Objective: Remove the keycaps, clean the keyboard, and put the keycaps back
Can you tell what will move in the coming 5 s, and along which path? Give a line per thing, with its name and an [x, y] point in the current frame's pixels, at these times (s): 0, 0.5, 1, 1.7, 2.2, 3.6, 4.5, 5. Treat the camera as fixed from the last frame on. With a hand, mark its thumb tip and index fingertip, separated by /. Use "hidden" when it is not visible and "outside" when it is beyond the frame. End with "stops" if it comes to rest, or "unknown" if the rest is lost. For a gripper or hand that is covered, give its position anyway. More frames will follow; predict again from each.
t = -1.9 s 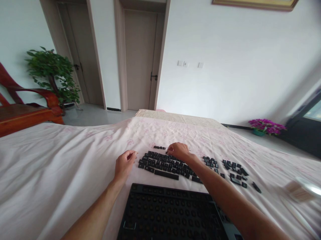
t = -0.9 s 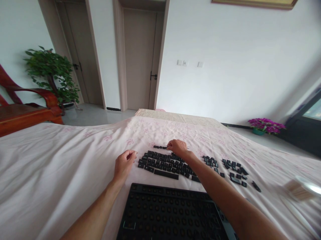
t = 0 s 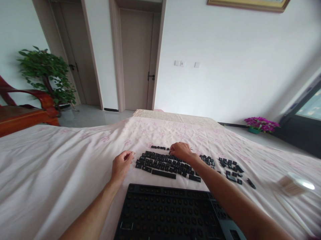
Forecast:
right hand: [172, 153]/[172, 152] [173, 148]/[172, 148] [175, 148]/[174, 148] [178, 153]/[177, 153] [179, 150]/[178, 150] [183, 151]/[182, 150] [185, 156]/[183, 156] [187, 151]/[185, 152]

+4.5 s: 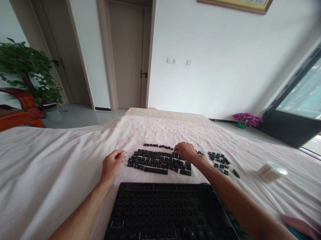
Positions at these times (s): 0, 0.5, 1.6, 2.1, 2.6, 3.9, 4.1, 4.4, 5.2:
right hand: [176, 151]/[175, 151] [178, 147]/[177, 148] [179, 147]/[178, 147] [180, 150]/[179, 149] [182, 148]/[182, 148] [182, 153]/[182, 153] [183, 152]/[182, 152] [182, 153]/[182, 153] [183, 149]/[182, 149]

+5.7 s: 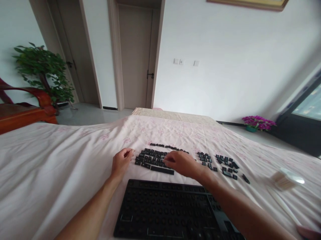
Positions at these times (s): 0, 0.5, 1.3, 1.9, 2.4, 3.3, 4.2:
wire keycap puller: hidden [165, 199] [169, 209] stops
right hand: [168, 163]/[165, 163] [157, 192]/[153, 183] [147, 148]/[147, 147] [149, 145]/[148, 144] [156, 146]/[155, 147] [156, 145]/[155, 145] [148, 144]/[148, 144]

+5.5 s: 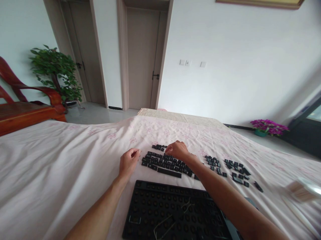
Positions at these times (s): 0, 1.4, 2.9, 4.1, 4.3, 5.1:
right hand: [167, 153]/[166, 152] [175, 154]/[174, 154] [181, 156]/[179, 156] [189, 159]/[188, 158] [189, 159]/[188, 159] [189, 153]/[188, 153]

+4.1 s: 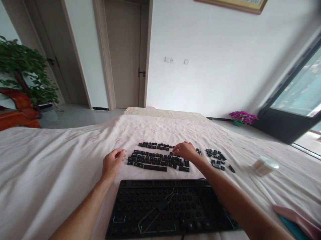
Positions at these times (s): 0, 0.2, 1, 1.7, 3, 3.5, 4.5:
right hand: [174, 152]/[174, 152] [174, 152]/[173, 152] [174, 147]/[173, 147] [181, 156]/[180, 154] [148, 149]/[146, 149] [139, 150]/[138, 149] [145, 146]/[145, 146]

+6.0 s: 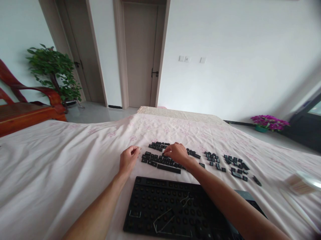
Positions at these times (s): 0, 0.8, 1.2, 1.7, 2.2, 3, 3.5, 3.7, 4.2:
right hand: [166, 153]/[164, 152] [171, 148]/[170, 148] [174, 154]/[172, 153] [173, 150]/[172, 150] [181, 156]/[181, 156] [182, 151]/[180, 151] [189, 161]/[189, 160] [189, 157]/[188, 157] [191, 154]/[189, 154]

